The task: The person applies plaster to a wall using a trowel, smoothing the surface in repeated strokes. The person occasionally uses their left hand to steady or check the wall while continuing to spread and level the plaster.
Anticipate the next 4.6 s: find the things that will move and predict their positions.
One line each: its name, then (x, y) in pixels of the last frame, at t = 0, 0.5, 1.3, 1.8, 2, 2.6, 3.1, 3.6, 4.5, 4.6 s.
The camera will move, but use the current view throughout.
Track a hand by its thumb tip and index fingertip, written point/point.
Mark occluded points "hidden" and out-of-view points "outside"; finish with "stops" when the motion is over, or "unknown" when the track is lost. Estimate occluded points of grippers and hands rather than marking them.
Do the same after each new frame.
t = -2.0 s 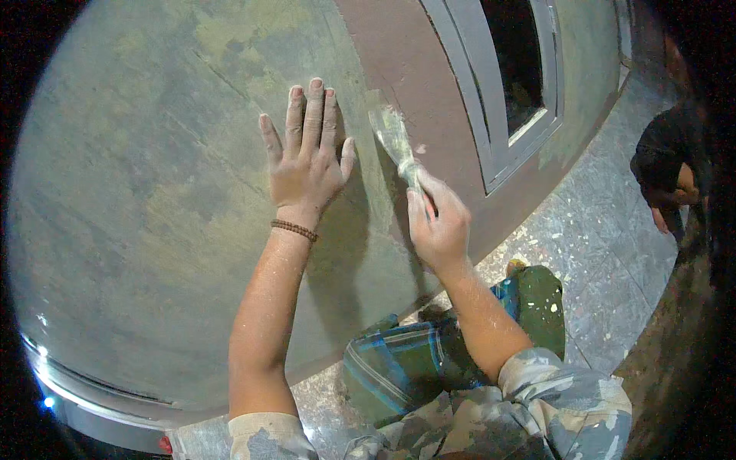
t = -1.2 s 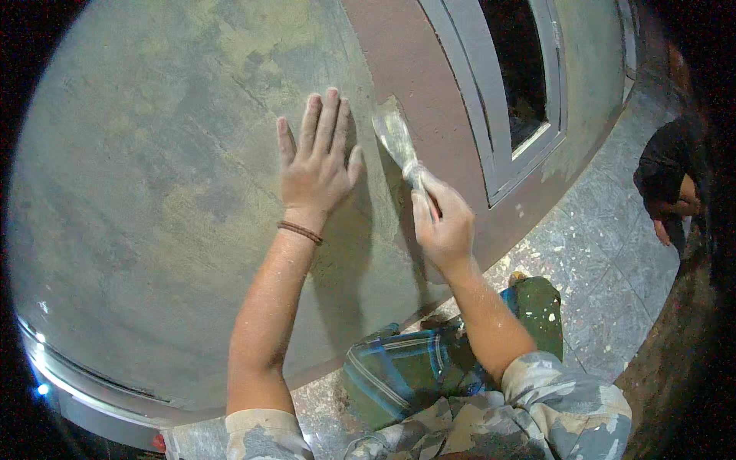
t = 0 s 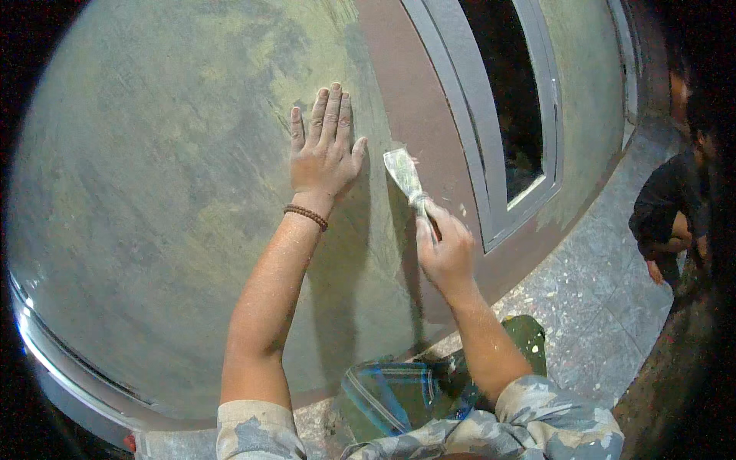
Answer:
plaster-stained metal putty knife: (416, 198) (416, 182) (415, 212) (424, 266) (434, 311) (435, 321) (437, 363) (418, 358) (396, 361) (384, 361)
left hand: (362, 136)/(343, 92) (365, 137)/(344, 94) (366, 137)/(349, 95) (325, 236)/(298, 203) (362, 308)/(341, 284) (435, 315)/(440, 312) (438, 354)/(443, 355) (416, 354)/(420, 351) (391, 354)/(403, 347) (382, 354)/(393, 346)
right hand: (424, 226)/(428, 209) (427, 214)/(430, 197) (424, 226)/(424, 207) (435, 282)/(434, 263) (446, 323)/(445, 307) (446, 336)/(447, 325) (508, 294)/(514, 273) (418, 373)/(429, 370) (435, 360)/(439, 346) (459, 352)/(463, 338)

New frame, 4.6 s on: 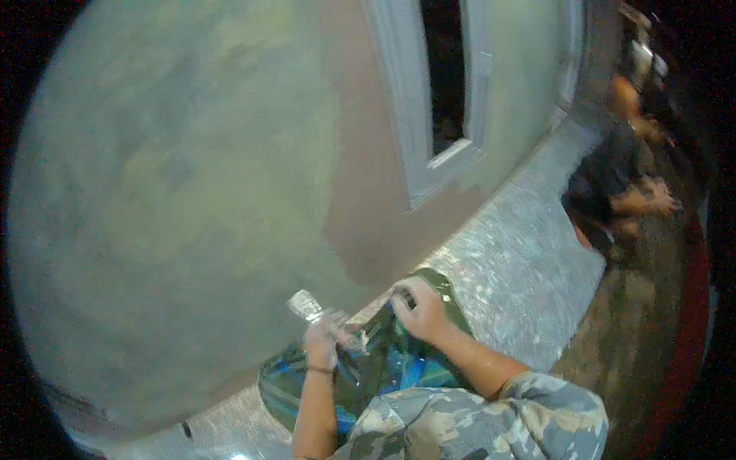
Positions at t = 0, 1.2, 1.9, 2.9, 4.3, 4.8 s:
plaster-stained metal putty knife: (327, 322) hidden (391, 277) (346, 206) (325, 182) (365, 229)
left hand: (324, 315)/(332, 308) (387, 302)/(388, 307) (396, 280)/(398, 281) (333, 197)/(350, 193) (316, 155)/(331, 169) (309, 192)/(283, 180)
right hand: (395, 304)/(396, 292) (446, 350)/(450, 361) (473, 297)/(482, 304) (360, 224)/(351, 231) (336, 201)/(321, 204) (372, 240)/(371, 239)

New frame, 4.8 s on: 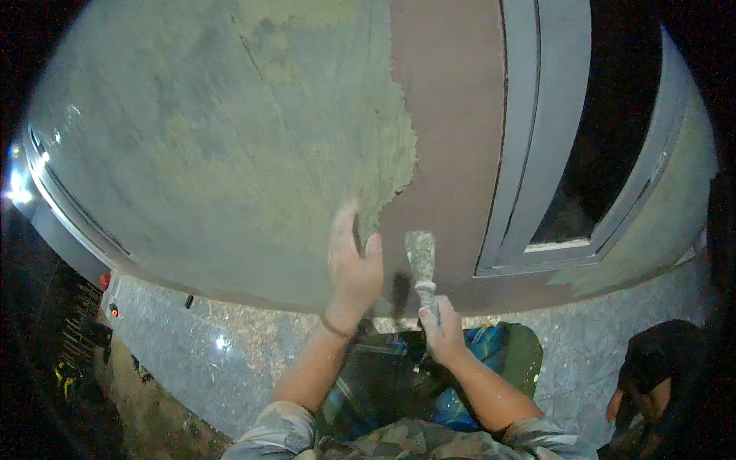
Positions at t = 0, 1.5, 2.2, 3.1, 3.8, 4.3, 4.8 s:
plaster-stained metal putty knife: (424, 287) (462, 232) (453, 236) (443, 235) (440, 237) (444, 244) (432, 269)
left hand: (379, 229)/(359, 199) (385, 272)/(364, 271) (374, 272)/(378, 267) unknown
right hand: (422, 304)/(424, 300) (448, 241)/(462, 235) (443, 245)/(454, 242) (435, 244)/(448, 241) (433, 247)/(447, 242) (438, 252)/(450, 249) (433, 283)/(443, 275)

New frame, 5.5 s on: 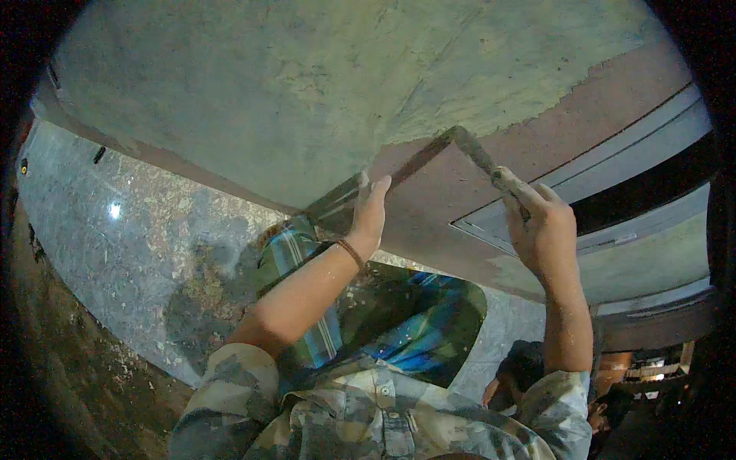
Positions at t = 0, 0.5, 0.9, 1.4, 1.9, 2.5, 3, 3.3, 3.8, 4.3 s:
plaster-stained metal putty knife: (495, 174) (473, 167) (486, 169) (429, 175) (401, 209) (391, 197) (387, 199) (386, 197) (388, 193) (391, 192)
left hand: (384, 177)/(370, 170) (379, 177)/(380, 171) (380, 171)/(370, 171) (379, 176)/(366, 170) (389, 171)/(406, 176) (396, 163)/(402, 182) (393, 165)/(396, 187) (396, 167)/(396, 178) (398, 163)/(398, 180) (400, 159)/(404, 178)
right hand: (511, 199)/(503, 172) (501, 200)/(487, 166) (504, 197)/(490, 163) (459, 203)/(445, 175) (398, 224)/(392, 227) (380, 217)/(370, 209) (376, 217)/(364, 209) (377, 213)/(363, 206) stops

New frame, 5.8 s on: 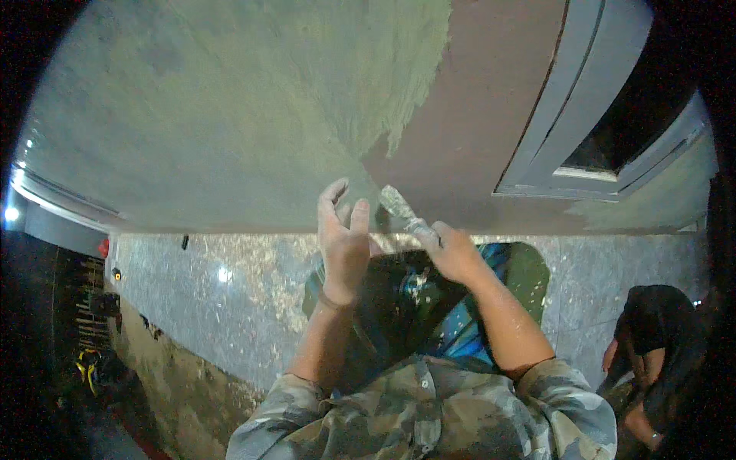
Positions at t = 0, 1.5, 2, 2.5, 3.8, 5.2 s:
plaster-stained metal putty knife: (416, 225) (453, 169) (450, 175) (447, 176) (437, 179) (425, 189)
left hand: (361, 201)/(346, 183) (453, 187)/(419, 146) (452, 188)/(417, 148) (450, 188)/(414, 150) (443, 194)/(408, 155) (434, 199)/(405, 161)
right hand: (419, 234)/(433, 239) (474, 196)/(470, 162) (465, 202)/(468, 170) (462, 201)/(461, 167) (456, 205)/(453, 170) (449, 215)/(445, 181)

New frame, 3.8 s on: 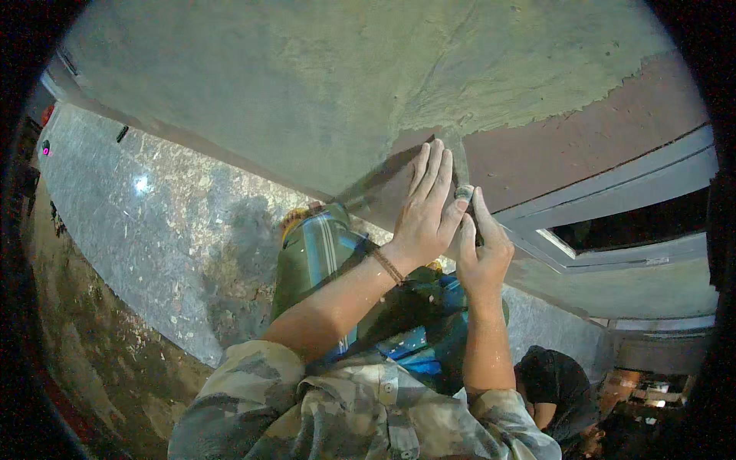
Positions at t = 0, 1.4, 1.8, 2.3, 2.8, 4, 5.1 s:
plaster-stained metal putty knife: (463, 190) (445, 193) (425, 187) (430, 195) (444, 195) (397, 192) (443, 193)
left hand: (461, 205)/(448, 154) (452, 205)/(439, 157) (418, 185)/(405, 145) (403, 177)/(413, 173) (430, 164)/(439, 169) (391, 151)/(398, 161) (430, 164)/(438, 171)
right hand: (468, 220)/(482, 190) (455, 225)/(466, 194) (423, 218)/(434, 187) (437, 228)/(450, 199) (444, 228)/(456, 199) (601, 222)/(610, 221) (447, 220)/(454, 202)

